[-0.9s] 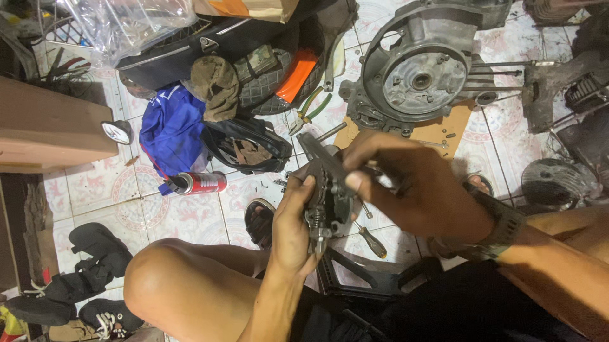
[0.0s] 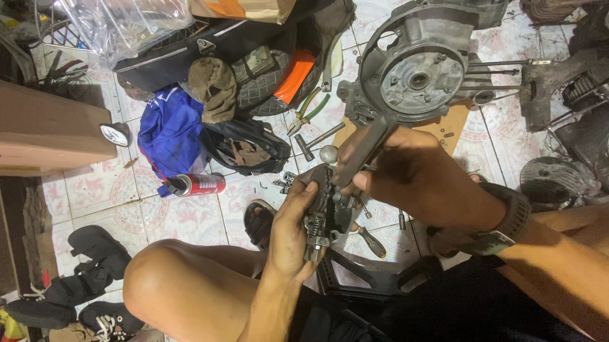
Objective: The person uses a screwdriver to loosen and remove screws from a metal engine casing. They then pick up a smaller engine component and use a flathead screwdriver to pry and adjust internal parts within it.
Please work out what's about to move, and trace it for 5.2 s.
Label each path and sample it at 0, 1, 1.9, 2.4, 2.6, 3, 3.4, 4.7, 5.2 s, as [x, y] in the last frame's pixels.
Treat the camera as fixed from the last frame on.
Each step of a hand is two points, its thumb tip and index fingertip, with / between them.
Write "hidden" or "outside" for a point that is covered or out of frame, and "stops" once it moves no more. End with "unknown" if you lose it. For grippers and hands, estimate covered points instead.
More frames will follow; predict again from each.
flat dark metal bar tool: [363, 153] [363, 167] [367, 195] [352, 209] [353, 202] [358, 199] [351, 195] [347, 200] [341, 193]
left hand: [315, 185]/[327, 177] [318, 184]/[325, 185] [311, 191]/[317, 186] [311, 192]/[324, 174] [298, 194]/[323, 162] [276, 185]/[316, 165] [276, 183]/[318, 169] [295, 188]/[322, 173] [296, 187]/[319, 171]
right hand: [358, 182]/[344, 173] [349, 189]/[340, 183] [347, 191]/[336, 185] [348, 193]/[345, 186] [352, 192]/[343, 181] [346, 188]/[342, 182] [359, 190]/[340, 182] [343, 207]/[340, 187] [345, 188]/[345, 184]

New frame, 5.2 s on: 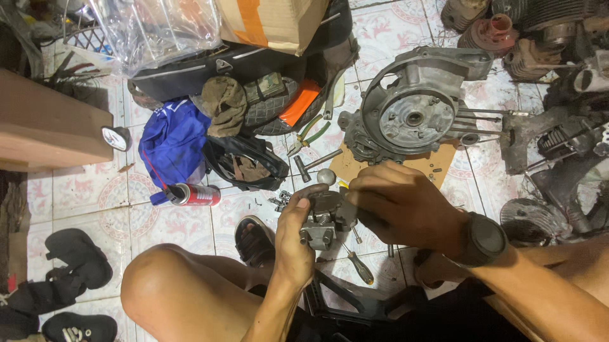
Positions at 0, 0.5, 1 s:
right hand: [352, 204]/[353, 201] [357, 211]/[356, 207] [354, 218]/[358, 207]

